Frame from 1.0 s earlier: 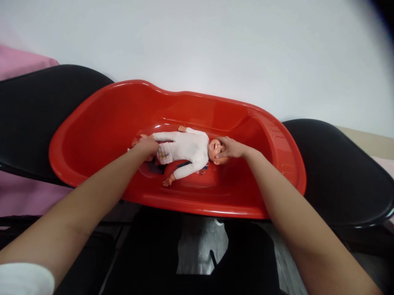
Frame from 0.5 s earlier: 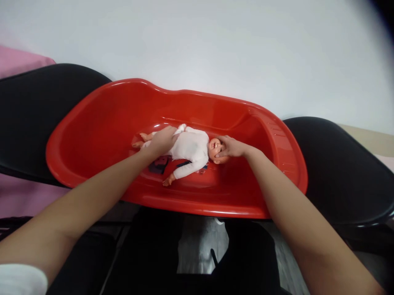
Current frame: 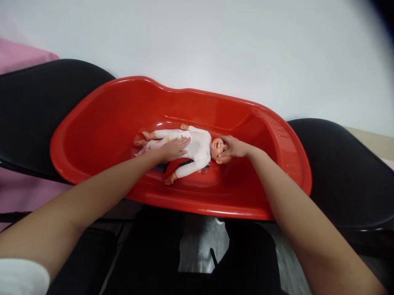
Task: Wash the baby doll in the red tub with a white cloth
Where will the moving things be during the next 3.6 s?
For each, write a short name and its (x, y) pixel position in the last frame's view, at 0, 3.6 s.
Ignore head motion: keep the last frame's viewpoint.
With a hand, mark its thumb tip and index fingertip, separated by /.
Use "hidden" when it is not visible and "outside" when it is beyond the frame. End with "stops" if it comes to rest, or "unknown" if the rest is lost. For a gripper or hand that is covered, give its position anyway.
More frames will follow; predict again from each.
white washcloth: (161, 144) (194, 146)

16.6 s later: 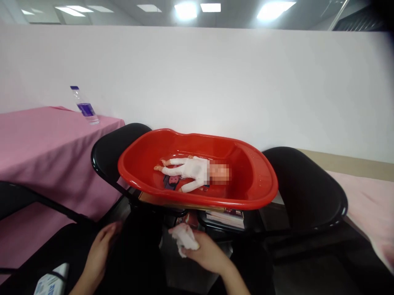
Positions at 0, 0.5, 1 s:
white washcloth: (185, 238) (196, 171) (196, 187)
right hand: (184, 253)/(173, 234) (202, 179)/(202, 174) (199, 184)/(194, 176)

